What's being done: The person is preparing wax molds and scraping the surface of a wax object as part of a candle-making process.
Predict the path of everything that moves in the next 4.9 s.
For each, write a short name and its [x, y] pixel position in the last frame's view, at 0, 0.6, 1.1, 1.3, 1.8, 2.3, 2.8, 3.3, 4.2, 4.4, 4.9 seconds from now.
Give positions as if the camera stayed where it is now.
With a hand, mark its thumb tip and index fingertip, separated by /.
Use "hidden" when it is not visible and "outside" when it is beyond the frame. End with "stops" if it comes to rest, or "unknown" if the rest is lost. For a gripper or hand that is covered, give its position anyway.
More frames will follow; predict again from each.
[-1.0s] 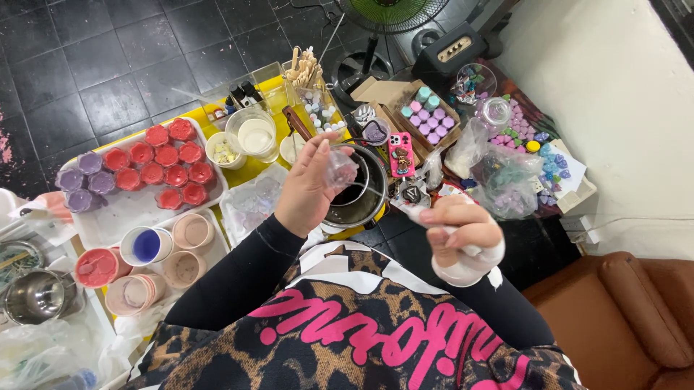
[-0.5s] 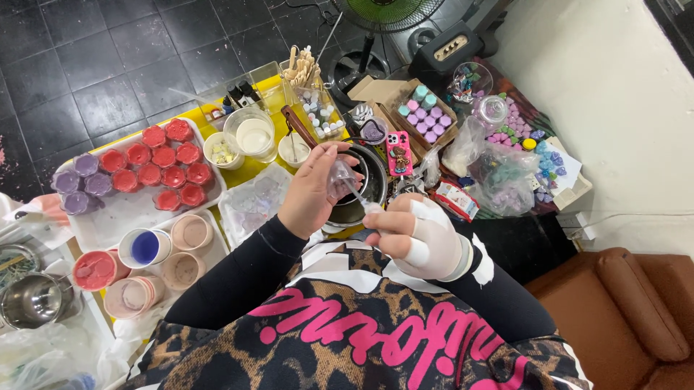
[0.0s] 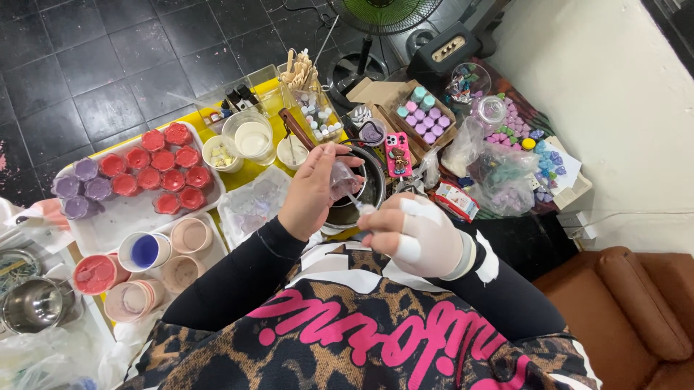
small translucent purple-tinted mold: [342, 179] [337, 180] [332, 178] [328, 178] [328, 177] [327, 174] [331, 176] [331, 175] [331, 177] [335, 177] [338, 176]
thin metal scraping tool with white handle: [365, 210] [361, 223] [361, 202] [359, 215] [368, 203] [374, 220] [369, 201] [381, 201] [390, 216] [378, 199] [402, 211]
left hand: [328, 149]/[344, 151] [322, 151]/[338, 154] [317, 153]/[331, 153] [312, 152]/[326, 152] [313, 152]/[325, 150] [308, 147]/[321, 148] [309, 150]/[324, 151] [308, 148]/[324, 149] [309, 149]/[325, 151] [313, 148]/[329, 150] [323, 153]/[327, 155]
right hand: [364, 243]/[372, 240] [363, 261]/[368, 256] [365, 231]/[374, 232] [363, 243]/[372, 244] [371, 222]/[390, 231] [378, 242]/[394, 247] [374, 217]/[392, 226] [389, 216]/[412, 222] [399, 231]/[424, 237] [385, 216]/[405, 219] [416, 211]/[437, 214]

